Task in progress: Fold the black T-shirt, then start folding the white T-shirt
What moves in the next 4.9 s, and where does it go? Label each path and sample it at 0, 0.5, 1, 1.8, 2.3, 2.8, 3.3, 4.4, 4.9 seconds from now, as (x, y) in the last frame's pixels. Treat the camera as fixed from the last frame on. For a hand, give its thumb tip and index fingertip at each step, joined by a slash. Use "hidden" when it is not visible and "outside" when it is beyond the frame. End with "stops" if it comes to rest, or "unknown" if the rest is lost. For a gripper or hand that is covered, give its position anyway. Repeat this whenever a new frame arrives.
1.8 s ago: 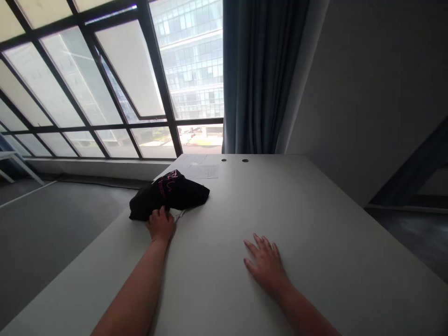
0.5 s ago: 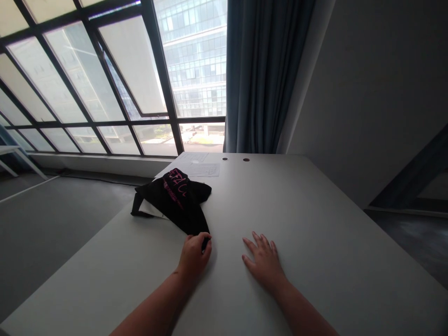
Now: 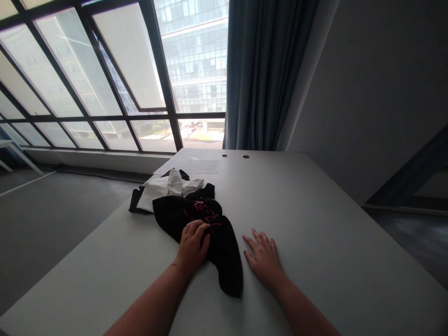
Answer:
black T-shirt with pink lettering: (204, 227) (208, 230) (215, 235) (217, 239) (248, 272) (248, 284) (252, 290) (253, 286) (251, 284)
left hand: (206, 233)/(209, 225) (204, 229)/(204, 218) (215, 232)/(217, 227) (203, 213)/(201, 205) (240, 249)/(237, 240) (223, 228)/(225, 223) (227, 239)/(232, 234) (221, 230)/(223, 231) (215, 222)/(215, 221)
right hand: (247, 251)/(243, 237) (248, 242)/(244, 234) (258, 236)/(252, 229) (252, 240)/(247, 234) (262, 231)/(256, 222) (264, 240)/(244, 247) (252, 241)/(252, 224) (268, 231)/(267, 222) (281, 232)/(288, 218)

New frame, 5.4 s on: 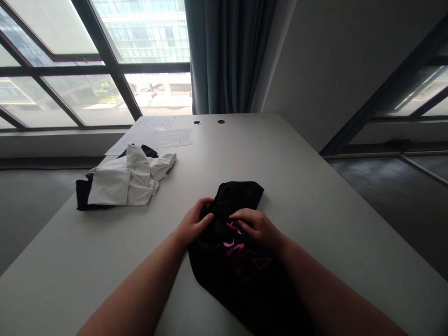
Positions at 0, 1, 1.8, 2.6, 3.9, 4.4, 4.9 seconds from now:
left hand: (212, 215)/(214, 202) (221, 226)/(223, 208) (222, 230)/(228, 215) (224, 227)/(216, 230) (203, 211)/(205, 204) (210, 215)/(212, 208) (200, 207)/(200, 200)
right hand: (237, 223)/(228, 221) (240, 212)/(237, 204) (255, 213)/(250, 209) (264, 200)/(267, 204) (244, 211)/(238, 209) (248, 211)/(239, 207) (242, 215)/(241, 215)

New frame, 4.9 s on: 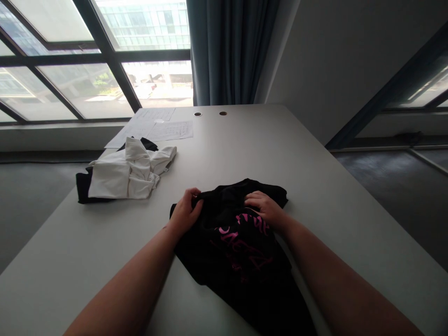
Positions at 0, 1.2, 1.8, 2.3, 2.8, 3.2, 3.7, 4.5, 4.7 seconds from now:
left hand: (200, 201)/(200, 194) (204, 202)/(209, 198) (204, 203)/(209, 199) (205, 203)/(209, 198) (205, 202)/(209, 199) (193, 194)/(196, 185) (205, 202)/(207, 185) (209, 207)/(212, 202) (209, 207)/(212, 202)
right hand: (243, 209)/(243, 210) (243, 206)/(240, 204) (243, 207)/(240, 204) (243, 206)/(240, 204) (243, 207)/(240, 204) (244, 206)/(239, 204) (248, 201)/(244, 191) stops

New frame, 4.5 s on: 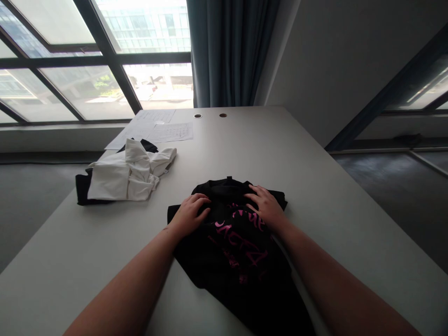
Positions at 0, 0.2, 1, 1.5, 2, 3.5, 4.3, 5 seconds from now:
black T-shirt with pink lettering: (239, 245) (239, 245) (238, 245) (233, 244) (241, 246) (239, 241) (235, 239) (232, 237)
left hand: (209, 209)/(211, 204) (208, 209)/(211, 204) (204, 204)/(207, 200) (185, 193)/(183, 195) (206, 229)/(205, 233) (205, 206)/(206, 205) (194, 196)/(191, 184) (176, 188)/(172, 187)
right hand: (248, 204)/(244, 196) (248, 204)/(243, 196) (247, 203)/(243, 196) (249, 202)/(245, 194) (259, 193)/(255, 189) (265, 191)/(262, 189) stops

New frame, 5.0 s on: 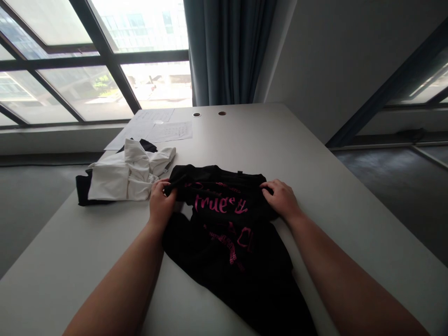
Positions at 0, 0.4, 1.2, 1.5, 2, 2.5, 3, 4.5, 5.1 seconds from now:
black T-shirt with pink lettering: (232, 235) (232, 235) (232, 235) (234, 234) (237, 231) (239, 229) stops
left hand: (176, 187)/(172, 186) (180, 192)/(184, 186) (196, 196)/(197, 196) (197, 196)/(196, 200) (202, 200)/(203, 193) (203, 200)/(203, 192) (199, 199)/(197, 190) (202, 202)/(201, 193) (201, 200)/(202, 192)
right hand: (264, 189)/(260, 187) (264, 189)/(260, 186) (237, 217)/(241, 222) (243, 211)/(249, 216) (261, 184)/(266, 190) (273, 176)/(277, 182) (273, 180)/(271, 182) stops

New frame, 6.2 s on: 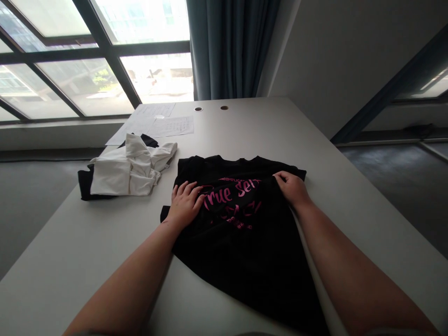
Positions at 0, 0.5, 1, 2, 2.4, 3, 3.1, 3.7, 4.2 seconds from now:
left hand: (202, 195)/(202, 187) (181, 188)/(175, 180) (190, 191)/(191, 182) (198, 196)/(203, 188) (199, 196)/(202, 188) (209, 206)/(215, 194) (208, 206)/(214, 193) (208, 211)/(216, 210) (236, 239)/(236, 233)
right hand: (275, 176)/(272, 179) (275, 175)/(273, 176) (279, 173)/(277, 175) (287, 189)/(291, 195) (310, 177)/(312, 180) (365, 186)/(365, 193) (347, 187)/(343, 188) (327, 219)/(320, 207) (281, 177)/(282, 170)

